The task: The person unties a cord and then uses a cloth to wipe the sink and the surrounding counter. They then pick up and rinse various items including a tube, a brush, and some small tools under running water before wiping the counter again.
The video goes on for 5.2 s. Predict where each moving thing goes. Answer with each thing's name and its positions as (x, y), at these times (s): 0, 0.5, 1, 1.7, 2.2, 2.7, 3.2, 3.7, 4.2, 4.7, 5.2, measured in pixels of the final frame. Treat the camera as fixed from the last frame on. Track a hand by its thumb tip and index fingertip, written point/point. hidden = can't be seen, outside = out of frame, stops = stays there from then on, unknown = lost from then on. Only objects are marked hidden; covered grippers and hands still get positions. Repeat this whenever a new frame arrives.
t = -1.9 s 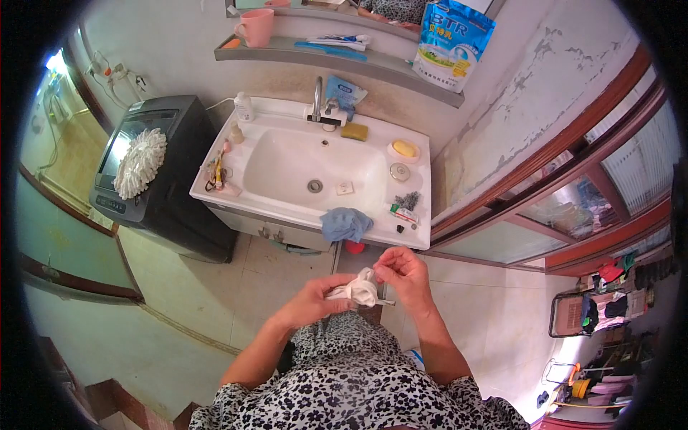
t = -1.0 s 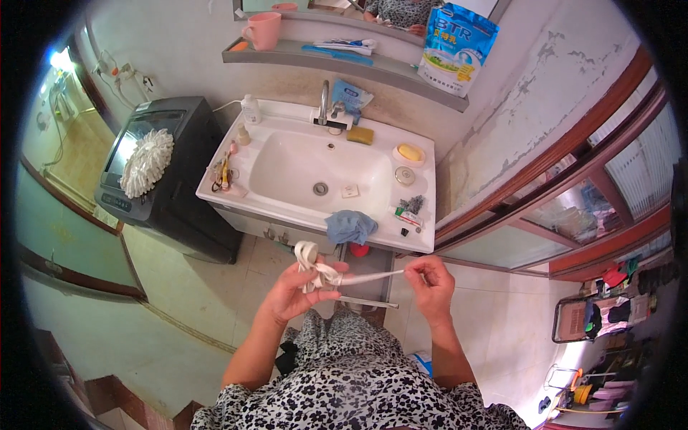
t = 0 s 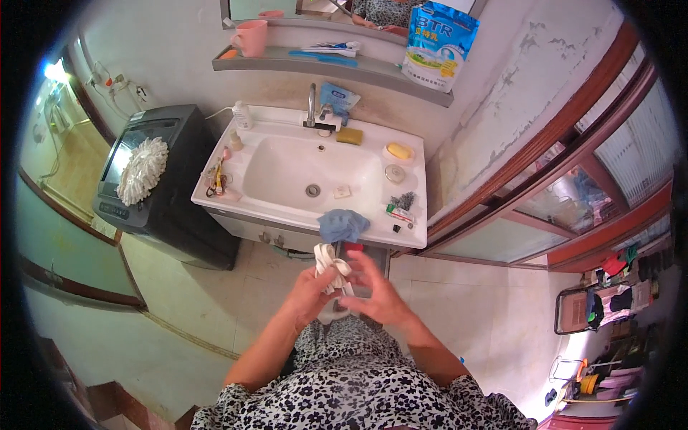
white cord bundle: (331, 267) (338, 267) (334, 266) (356, 299) (341, 281) (349, 282) (342, 270) (348, 273) (350, 276) (362, 285) (363, 288)
left hand: (332, 267)/(343, 267) (341, 280)/(350, 274) (336, 273)/(342, 270) (356, 317)/(354, 317) (337, 292)/(342, 293) (345, 290)/(340, 268) (341, 278)/(340, 266) (346, 280)/(342, 269) (348, 287)/(342, 276) (353, 293)/(352, 282) (352, 290)/(351, 284)
right hand: (350, 293)/(353, 257) (350, 280)/(351, 257) (350, 294)/(347, 280) (355, 278)/(352, 271) (351, 295)/(353, 294) (355, 289)/(354, 283) (362, 300)/(357, 283) (362, 289)/(361, 280) (362, 286)/(365, 283) (365, 289)/(369, 279) (368, 290)/(376, 283)

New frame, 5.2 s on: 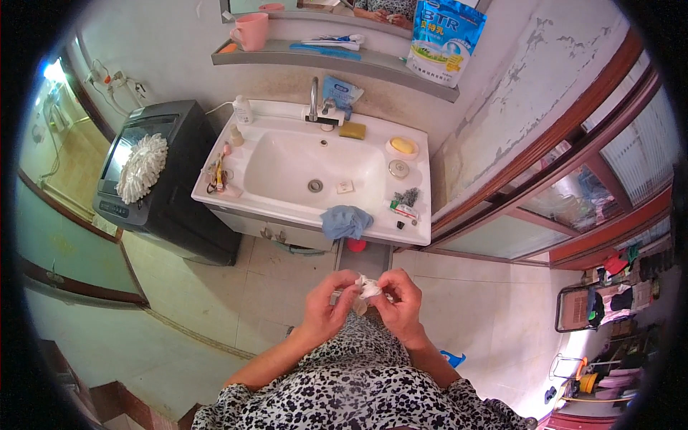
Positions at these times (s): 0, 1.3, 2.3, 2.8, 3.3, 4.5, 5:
white cord bundle: (368, 288) (358, 298) (370, 251) stops
white and green tube: (404, 210) (404, 210) (404, 210) (398, 205) (398, 202) (294, 196) (314, 189)
left hand: (356, 289)/(355, 283) (339, 278)/(339, 276) (332, 313)/(334, 313) (344, 289)/(348, 294) (359, 228)/(350, 208) (298, 206)/(305, 208) (311, 209)/(311, 190)
right hand: (373, 290)/(380, 282) (360, 301)/(367, 286) (379, 262)/(382, 260) (401, 216)/(402, 211) (403, 214)/(403, 210) (313, 201)/(314, 200) (334, 203)/(330, 201)

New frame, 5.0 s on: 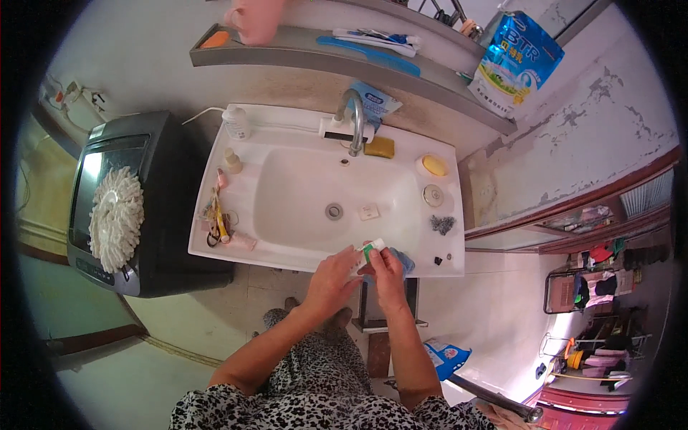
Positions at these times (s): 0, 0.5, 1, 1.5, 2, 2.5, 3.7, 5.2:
white and green tube: (367, 255) (354, 263) (344, 235) (351, 254) (297, 329) (275, 402) (340, 374) (416, 337)
blue cloth: (403, 262) (383, 263) (368, 270) (401, 267) stops
beige cloth: hidden hidden hidden hidden outside outside hidden (432, 391)
left hand: (356, 269)/(358, 250) (348, 260)/(353, 255) (340, 241)/(344, 232) (356, 261)/(358, 249) (259, 369)/(265, 362) outside (342, 384)/(331, 369) (396, 364)/(393, 356)
right hand: (375, 251)/(368, 245) (380, 274)/(383, 262) (373, 283)/(369, 273) (367, 266)/(372, 245) (291, 315)/(283, 313) (262, 390)/(259, 391) (329, 376)/(332, 362) (427, 316)/(406, 317)

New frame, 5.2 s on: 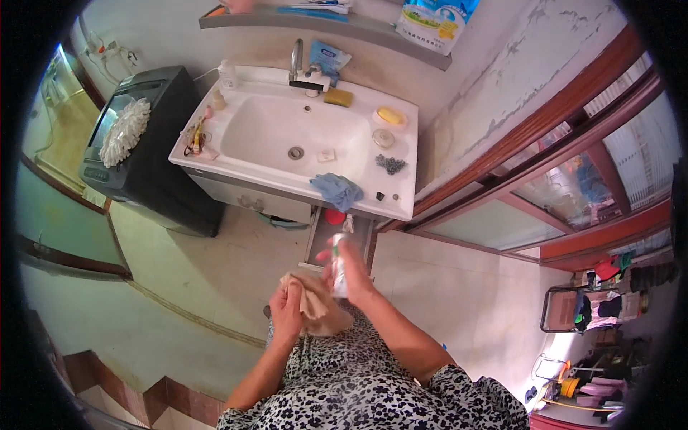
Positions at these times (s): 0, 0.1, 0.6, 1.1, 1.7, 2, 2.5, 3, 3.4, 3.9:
white and green tube: (339, 266) (308, 264) (320, 261) (330, 259) (345, 236) (359, 233) (345, 224) hidden hidden hidden
beige cloth: (317, 304) (325, 285) (314, 291) (329, 293) (310, 298) (312, 288) (260, 262) (193, 225) (150, 216) (152, 201)
slim yellow tool: (197, 135) (197, 135) (197, 135) (197, 135) (197, 135) (197, 135) (197, 135) (197, 135) (202, 141) (218, 141)
left hand: (311, 293)/(314, 288) (323, 282)/(319, 262) (284, 254)/(287, 258) (325, 275)/(330, 281) (308, 289)/(314, 293) (302, 283)/(309, 285) (231, 273)/(232, 267) (216, 244)/(228, 240) (170, 240)/(179, 237) (176, 228)/(180, 225)
right hand: (351, 239)/(331, 241) (331, 252)/(305, 258) (305, 279)/(302, 266) (336, 260)/(327, 263) (355, 239)/(357, 231) (348, 247)/(355, 239) (296, 249)/(295, 250) (227, 219)/(232, 220) (206, 152)/(214, 148) (217, 155)/(221, 154)

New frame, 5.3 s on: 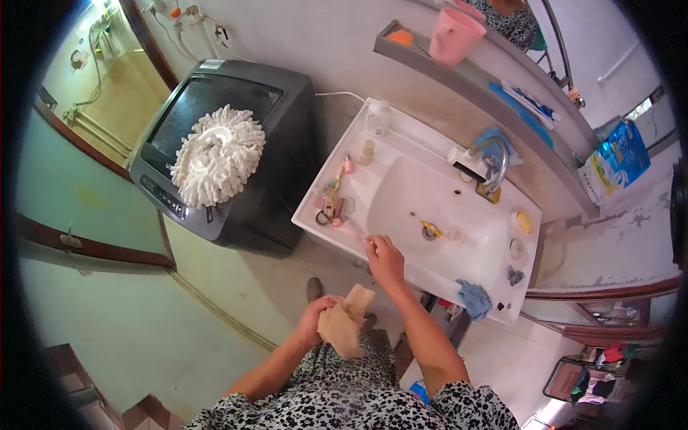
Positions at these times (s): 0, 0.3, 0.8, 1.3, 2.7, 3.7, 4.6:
beige cloth: (344, 321) (325, 299) (360, 285) (382, 322) (325, 289) (337, 301) (354, 318)
pale pink tube with gray cap: (365, 240) (356, 223) (363, 249) (398, 269) (386, 290) (373, 290) (361, 266)
left hand: (330, 303)/(343, 299) (304, 287)/(323, 280) (359, 259)/(360, 252) (382, 277)/(394, 270) (305, 274)/(315, 250) (319, 294)/(326, 255) (346, 268)/(352, 241)
right hand: (368, 246)/(368, 242) (361, 232)/(364, 225) (365, 265)/(367, 255) (401, 275)/(405, 256) (418, 275)/(413, 245) (397, 274)/(392, 239) (375, 272)/(380, 253)

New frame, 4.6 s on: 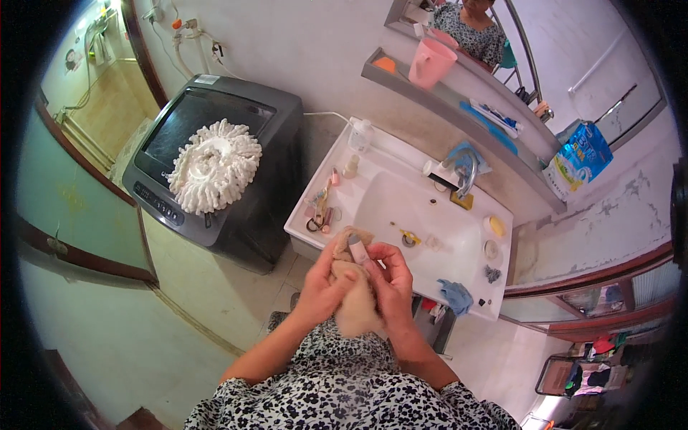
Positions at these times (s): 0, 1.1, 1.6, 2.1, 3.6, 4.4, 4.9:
blue cloth: (456, 297) (456, 297) (456, 297) (453, 290) (439, 295) (456, 288) (450, 292)
beige cloth: (356, 298) (192, 198) (208, 193) stops
pale pink tube with gray cap: (359, 252) (412, 289) (453, 301) (459, 300) (447, 284) (474, 288) (471, 284)
left hand: (344, 259)/(347, 237) (176, 184)/(172, 173) (315, 217)/(316, 202) (447, 292)/(446, 291) (443, 268)/(446, 275) (448, 272)/(449, 274) (448, 273)/(450, 272)
right hand: (368, 263)/(370, 248) (415, 292)/(416, 282) (451, 305)/(458, 300) (456, 304)/(461, 296) (456, 290)/(456, 277) (482, 291)/(477, 288) (478, 289)/(476, 288)

